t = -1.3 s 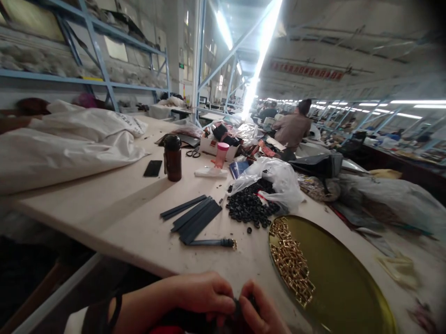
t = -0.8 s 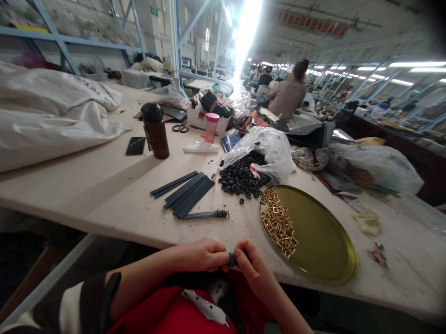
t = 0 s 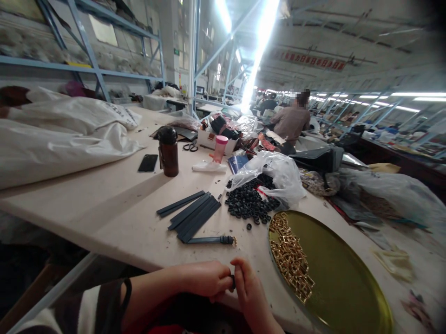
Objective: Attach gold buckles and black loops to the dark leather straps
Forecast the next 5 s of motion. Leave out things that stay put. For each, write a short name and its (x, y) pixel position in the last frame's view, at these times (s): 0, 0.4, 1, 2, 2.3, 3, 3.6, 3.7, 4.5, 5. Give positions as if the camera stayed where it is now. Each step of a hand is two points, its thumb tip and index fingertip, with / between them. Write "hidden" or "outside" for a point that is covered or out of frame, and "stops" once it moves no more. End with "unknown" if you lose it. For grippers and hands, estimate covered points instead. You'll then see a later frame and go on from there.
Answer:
dark leather strap with gold buckle: (209, 240) (209, 240) (209, 240) (208, 221) (122, 190) (101, 204) stops
dark leather strap with gold buckle: (232, 280) (230, 264) hidden hidden (129, 191) (112, 203) stops
dark leather strap: hidden hidden hidden hidden hidden (185, 199) (232, 255) (228, 264) (222, 256) (219, 259)
dark leather strap: hidden hidden hidden hidden hidden hidden (226, 257) (224, 263) (218, 249) (213, 253)
small black loop: hidden hidden hidden hidden hidden hidden hidden hidden (251, 224) (248, 236)
left hand: (231, 283)/(223, 296) (232, 269)/(226, 278) (227, 263)/(218, 270) (194, 225)/(202, 217) (115, 196)/(117, 190) (170, 197)/(170, 197) (241, 249)/(247, 246) (240, 256)/(246, 253) (230, 236)/(234, 240) (227, 238)/(233, 241)
right hand: (237, 267)/(230, 266) (235, 250)/(230, 249) (231, 249)/(226, 249) (241, 244)/(239, 237) (236, 244)/(235, 239) (234, 245)/(232, 240) (248, 255)/(244, 246) (262, 245)/(252, 240) (250, 224)/(250, 221) (245, 235)/(248, 236)

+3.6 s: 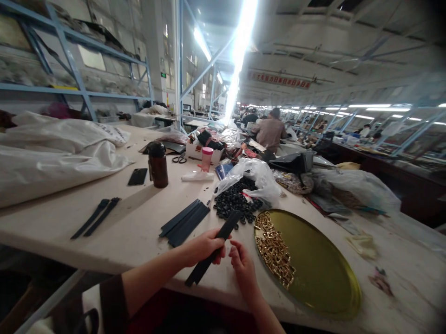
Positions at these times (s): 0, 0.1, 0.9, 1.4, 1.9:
dark leather strap: (217, 249) (214, 257) (210, 255) (208, 258) (208, 264)
dark leather strap: (210, 249) (209, 254) (206, 248) (202, 252) (206, 254)
small black loop: hidden hidden (237, 224) (234, 236) (228, 242)
left hand: (224, 242)/(230, 240) (224, 248)/(230, 247) (217, 236)/(222, 239) (214, 237)/(221, 240) (220, 248)/(223, 249)
right hand: (232, 248)/(230, 243) (244, 239)/(237, 237) (236, 224)/(236, 223) (232, 234)/(234, 236) (229, 240)/(231, 245)

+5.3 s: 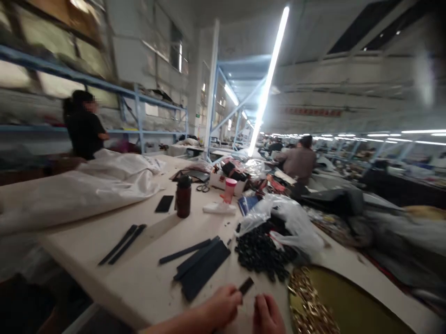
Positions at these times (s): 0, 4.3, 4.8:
dark leather strap: (240, 291) (251, 321) (237, 312)
right hand: (257, 288)/(255, 296) (257, 282)/(245, 286) (246, 310)/(245, 320)

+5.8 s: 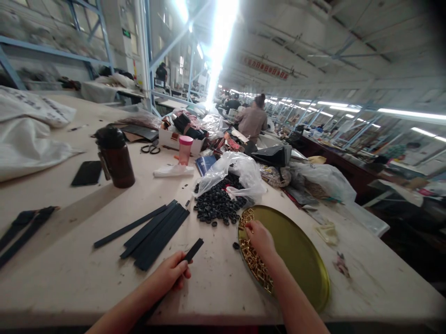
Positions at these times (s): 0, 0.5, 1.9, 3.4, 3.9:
dark leather strap: (184, 261) (187, 271) (196, 270) (207, 279) (208, 278)
gold buckle: hidden hidden (214, 269) (207, 278) (207, 278)
left hand: (190, 262)/(190, 265) (195, 272)/(196, 271) (215, 264)/(211, 266) (209, 284)/(204, 296) (210, 284)/(207, 290)
right hand: (250, 228)/(248, 228) (245, 227)/(241, 228) (211, 275)/(210, 256) (213, 274)/(208, 280) (216, 271)/(214, 280)

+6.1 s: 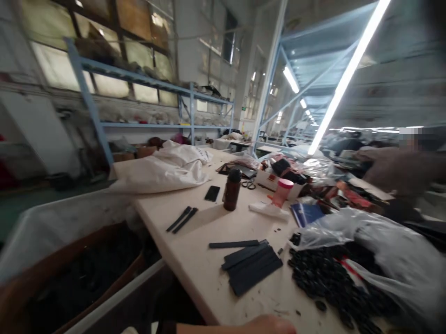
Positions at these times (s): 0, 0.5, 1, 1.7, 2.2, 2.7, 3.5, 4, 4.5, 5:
dark leather strap: hidden outside outside outside outside outside outside (291, 316) outside (313, 318)
dark leather strap: hidden hidden hidden hidden hidden hidden hidden (269, 253) (298, 320) (292, 316)
left hand: outside outside outside outside outside outside outside (272, 268)/(268, 264) (281, 310)/(276, 309) (314, 304)/(311, 317)

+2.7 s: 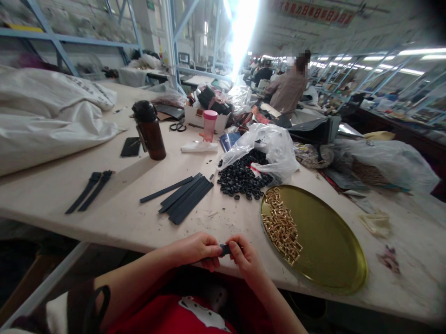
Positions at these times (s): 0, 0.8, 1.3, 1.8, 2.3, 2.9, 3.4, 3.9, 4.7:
dark leather strap: (222, 250) (218, 238) (206, 223) (216, 230) (211, 219) stops
dark leather strap: hidden hidden (197, 186) (214, 221) (208, 222) (208, 230) (213, 239) (223, 229) (208, 246)
small black loop: hidden hidden hidden hidden hidden (235, 206) (242, 220) (261, 223) (242, 243)
left hand: (228, 250)/(219, 265) (223, 250)/(217, 261) (200, 196)/(197, 195) (202, 222)/(200, 224) (221, 206)/(222, 215) (219, 219)/(225, 220) (225, 235)/(225, 244) (210, 235)/(207, 238) (218, 221)/(215, 225)
right hand: (232, 243)/(228, 249) (229, 244)/(225, 246) (228, 221)/(228, 224) (239, 224)/(242, 235) (232, 206)/(231, 210) (236, 207)/(237, 205) (246, 216)/(244, 219) (264, 221)/(263, 218) (244, 239)/(242, 236)

